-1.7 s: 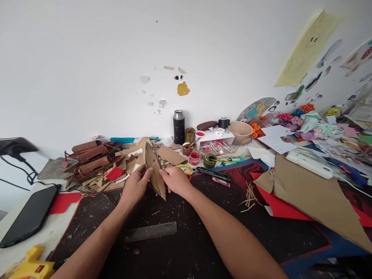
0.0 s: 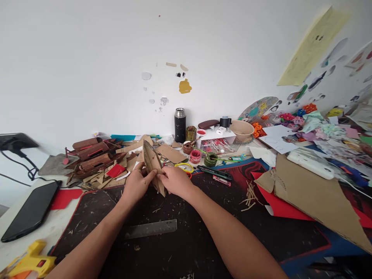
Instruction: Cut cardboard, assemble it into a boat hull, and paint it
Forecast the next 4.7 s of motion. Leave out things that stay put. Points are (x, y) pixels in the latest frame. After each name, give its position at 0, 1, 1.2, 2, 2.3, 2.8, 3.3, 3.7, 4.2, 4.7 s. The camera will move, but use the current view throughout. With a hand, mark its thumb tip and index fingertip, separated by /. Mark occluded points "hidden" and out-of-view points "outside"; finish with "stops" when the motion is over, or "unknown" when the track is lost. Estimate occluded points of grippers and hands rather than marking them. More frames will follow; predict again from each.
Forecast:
cardboard boat hull: (153, 167) (154, 169) (154, 168) (148, 166) (141, 164) (137, 161) (142, 168) (155, 187) (165, 171) (166, 171)
left hand: (158, 169)/(153, 166) (159, 170)/(152, 169) (159, 170)/(151, 171) (153, 167)/(147, 167) (146, 164)/(141, 164) (143, 161)/(138, 160) (150, 163)/(148, 161) (164, 180)/(161, 177) (165, 182)/(165, 184) (165, 186)/(163, 190)
right hand: (158, 175)/(161, 180) (159, 174)/(160, 185) (158, 176)/(160, 185) (155, 181)/(156, 183) (151, 182)/(152, 181) (149, 180)/(147, 175) (154, 167)/(153, 166) (156, 165)/(156, 169) (170, 154)/(168, 155) (170, 153)/(168, 153)

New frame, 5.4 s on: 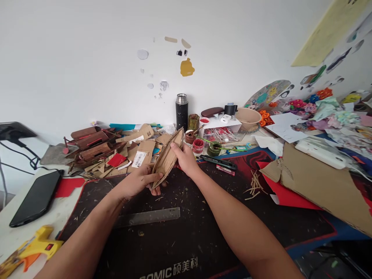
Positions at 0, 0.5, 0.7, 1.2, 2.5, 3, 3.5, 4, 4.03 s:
cardboard boat hull: (168, 159) (166, 159) (166, 158) (160, 171) (158, 176) (154, 184) (155, 189) (159, 191) (159, 191)
left hand: (169, 176)/(165, 178) (168, 175)/(163, 184) (168, 170)/(164, 177) (167, 168)/(158, 173) (169, 167)/(161, 172) (165, 161)/(161, 166) (169, 165)/(168, 168) (171, 171)/(168, 172) (170, 170)/(168, 171)
right hand: (171, 143)/(169, 142) (167, 145)/(169, 146) (167, 145)/(169, 146) (158, 156)/(159, 153) (164, 150)/(167, 157) (158, 156)/(160, 160) (161, 151)/(164, 157) stops

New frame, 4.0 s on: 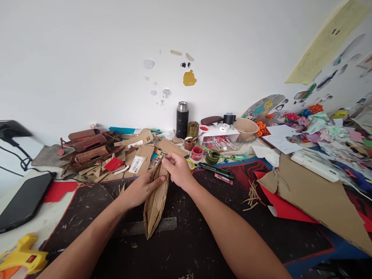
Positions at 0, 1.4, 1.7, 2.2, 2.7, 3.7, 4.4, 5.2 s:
cardboard boat hull: (156, 198) (149, 202) (149, 202) (150, 205) (152, 204) (147, 194) (162, 153) (155, 155)
left hand: (169, 177)/(166, 178) (160, 166)/(157, 159) (160, 167)/(158, 159) (162, 168)/(160, 161) (161, 169)/(161, 160) (153, 160)/(151, 152) (149, 158)/(147, 155) (143, 156)/(139, 154)
right hand: (162, 159)/(165, 164) (158, 158)/(161, 161) (158, 158)/(162, 162) (160, 159)/(163, 163) (160, 159)/(164, 163) (146, 171)/(150, 169) (174, 146)/(177, 151) (170, 148)/(172, 162)

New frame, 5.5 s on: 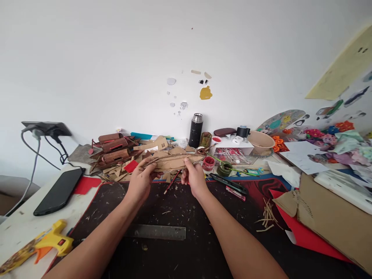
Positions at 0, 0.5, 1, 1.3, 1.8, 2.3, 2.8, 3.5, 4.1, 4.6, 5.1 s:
cardboard boat hull: (170, 163) (170, 163) (170, 164) (173, 164) (167, 184) (169, 180) (166, 184) (165, 184) (170, 177) (172, 170) (180, 163)
left hand: (160, 162)/(157, 160) (163, 163)/(157, 161) (164, 166)/(155, 163) (165, 169)/(160, 165) (174, 173)/(173, 179) (173, 171)/(170, 173) (167, 171)/(166, 174) (168, 169)/(168, 169) (170, 173)/(169, 175) (172, 171)/(170, 170) (176, 182)/(177, 175)
right hand: (183, 157)/(185, 169) (183, 157)/(183, 171) (183, 158)/(183, 172) (183, 157)/(185, 167) (170, 167)/(173, 171) (173, 164)/(174, 169) (168, 170)/(172, 172) (170, 171)/(171, 172) (176, 165)/(178, 168) (168, 170)/(173, 171) (179, 162)/(182, 164)

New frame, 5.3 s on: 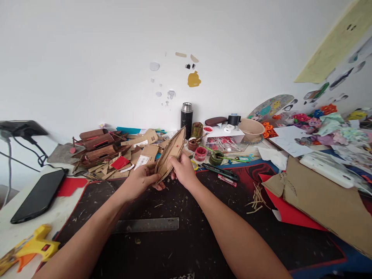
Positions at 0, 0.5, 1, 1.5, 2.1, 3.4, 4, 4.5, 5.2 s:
cardboard boat hull: (170, 156) (170, 156) (169, 158) (169, 157) (167, 160) (166, 170) (161, 152) (139, 162) (135, 172)
left hand: (167, 175)/(167, 170) (166, 177)/(167, 168) (168, 168)/(164, 175) (170, 173)/(168, 170) (162, 168)/(163, 164) (166, 172)/(166, 175) (148, 157)/(143, 158) (123, 150)/(137, 148) (122, 147)/(138, 148)
right hand: (169, 156)/(172, 157) (166, 157)/(169, 160) (165, 159)/(167, 163) (166, 158)/(168, 162) (160, 164)/(163, 170) unknown

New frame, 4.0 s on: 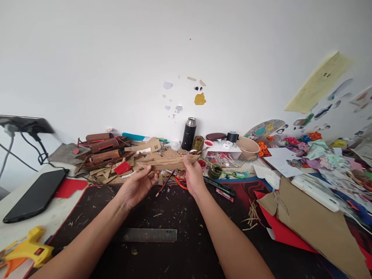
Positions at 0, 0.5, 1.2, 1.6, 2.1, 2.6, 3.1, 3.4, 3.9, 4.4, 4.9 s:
cardboard boat hull: (166, 161) (144, 169) (139, 178) (142, 177) (143, 179) (153, 169) (159, 161) (158, 162) (155, 166) (152, 168) (153, 172)
left hand: (153, 165)/(149, 166) (130, 156)/(143, 155) (130, 154)/(144, 156) (134, 154)/(146, 159) (138, 156)/(147, 159) (151, 162)/(153, 159) (161, 177)/(160, 175) (160, 177)/(158, 176) (163, 170)/(156, 167) (159, 171)/(153, 168) (161, 174)/(154, 171)
right hand: (184, 155)/(182, 155) (148, 189)/(150, 167) (142, 190)/(140, 191) (145, 191)/(143, 196) (146, 194)/(145, 197) (156, 181)/(156, 185) (162, 176)/(164, 178) (160, 178)/(162, 179) (157, 182)/(159, 183) (152, 188)/(156, 186) (160, 173)/(159, 170)

